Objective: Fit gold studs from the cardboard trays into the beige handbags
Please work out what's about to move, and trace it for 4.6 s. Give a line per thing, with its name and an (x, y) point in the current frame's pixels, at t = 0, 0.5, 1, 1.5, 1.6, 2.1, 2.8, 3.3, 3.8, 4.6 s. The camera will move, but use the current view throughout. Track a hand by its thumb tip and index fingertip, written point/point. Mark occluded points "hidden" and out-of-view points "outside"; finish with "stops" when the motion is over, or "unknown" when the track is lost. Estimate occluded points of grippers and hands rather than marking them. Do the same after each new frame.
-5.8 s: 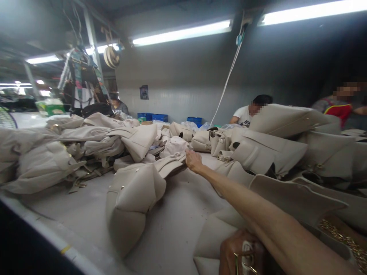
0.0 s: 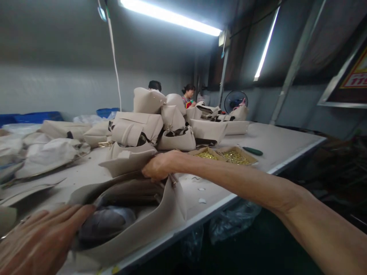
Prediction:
beige handbag with buckle strap: hidden hidden hidden (127, 212) (123, 220) (103, 232) (106, 231) (112, 228) (112, 222) (125, 222)
pale fabric zip pouch liner: hidden hidden hidden (122, 204) (111, 209) (84, 231) (87, 230) (90, 228) (78, 219) hidden
gold stud post: hidden hidden hidden hidden hidden (56, 207) (61, 201) (70, 199) hidden hidden

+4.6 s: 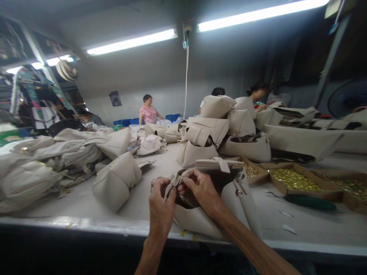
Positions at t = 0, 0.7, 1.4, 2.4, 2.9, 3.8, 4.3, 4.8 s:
beige handbag with buckle strap: (213, 208) (216, 204) (212, 203) (218, 201) (190, 215) (176, 222) (169, 204) (172, 226)
left hand: (173, 186)/(170, 182) (171, 177)/(175, 183) (172, 178)/(176, 184) (180, 181)/(179, 177) (169, 160)/(171, 158) (193, 175)/(181, 190) (184, 185)/(177, 186) (180, 190)/(169, 199)
right hand: (182, 177)/(184, 181) (183, 185)/(181, 188) (181, 183)/(181, 186) (185, 181)/(184, 181) (259, 167)/(251, 163) (199, 177)/(189, 164) (184, 191)/(173, 173) (174, 208)/(176, 181)

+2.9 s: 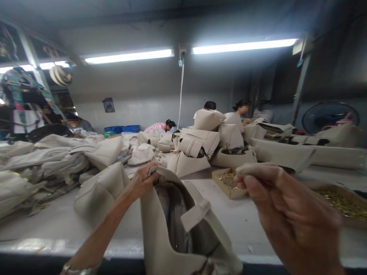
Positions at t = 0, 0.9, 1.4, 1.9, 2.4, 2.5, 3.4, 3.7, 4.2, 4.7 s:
beige handbag with buckle strap: (181, 229) (166, 238) (159, 217) (161, 242) (186, 229) (193, 227) (191, 215) (191, 211) (190, 215) (189, 220)
left hand: (161, 171)/(163, 169) (184, 187)/(172, 203) (175, 197)/(168, 198) (171, 203)/(159, 212) (192, 192)/(181, 203) (194, 192)/(182, 203) unknown
right hand: (242, 181)/(236, 177) (190, 189)/(180, 176) (175, 203)/(164, 185) (164, 222)/(168, 193) (206, 193)/(200, 186) (218, 183)/(214, 180) (229, 182)/(230, 178) (229, 179)/(230, 179) (228, 179)/(224, 179) (230, 210)/(229, 216)

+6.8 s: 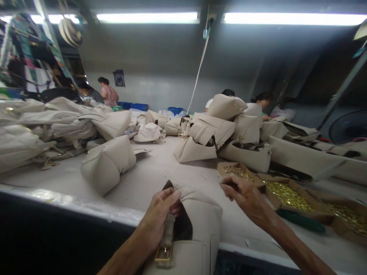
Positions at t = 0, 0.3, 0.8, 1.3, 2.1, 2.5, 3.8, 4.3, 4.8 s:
beige handbag with buckle strap: (189, 233) (189, 236) (185, 247) (187, 254) (187, 250) (187, 243) (182, 196) (184, 197) (194, 245)
gold stud cap: hidden (188, 186) (186, 192) (188, 193) hidden hidden hidden hidden (186, 188)
left hand: (184, 192)/(179, 201) (185, 190)/(180, 199) (184, 197)/(180, 206) (186, 199)/(185, 203) (184, 196)/(184, 200) (186, 195)/(184, 201) (183, 184)/(180, 188) (181, 181)/(179, 187) (185, 190)/(180, 196)
right hand: (221, 187)/(221, 191) (192, 186)/(191, 190) (190, 191)/(190, 194) (192, 194)/(190, 197) (189, 193)/(189, 196) (189, 194)/(194, 198) unknown

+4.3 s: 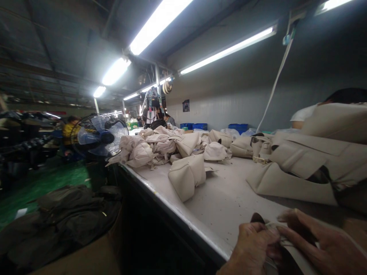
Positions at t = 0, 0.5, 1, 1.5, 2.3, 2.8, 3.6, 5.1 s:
beige handbag with buckle strap: (287, 252) outside outside outside (273, 244) (273, 242) (275, 246) (284, 259)
pale fabric zip pouch liner: hidden hidden hidden hidden hidden hidden (275, 248) (260, 232)
left hand: (282, 227)/(272, 232) (293, 243)/(281, 248) (293, 243)/(286, 248) (295, 245)/(282, 251) outside/(356, 209) (254, 189)/(242, 178) (234, 207)/(240, 206) (231, 202)/(239, 199)
right hand: (278, 229)/(286, 235) (292, 228)/(298, 240) (295, 243)/(300, 248) (282, 233)/(287, 239) outside outside/(352, 247) outside (265, 211)/(268, 226)

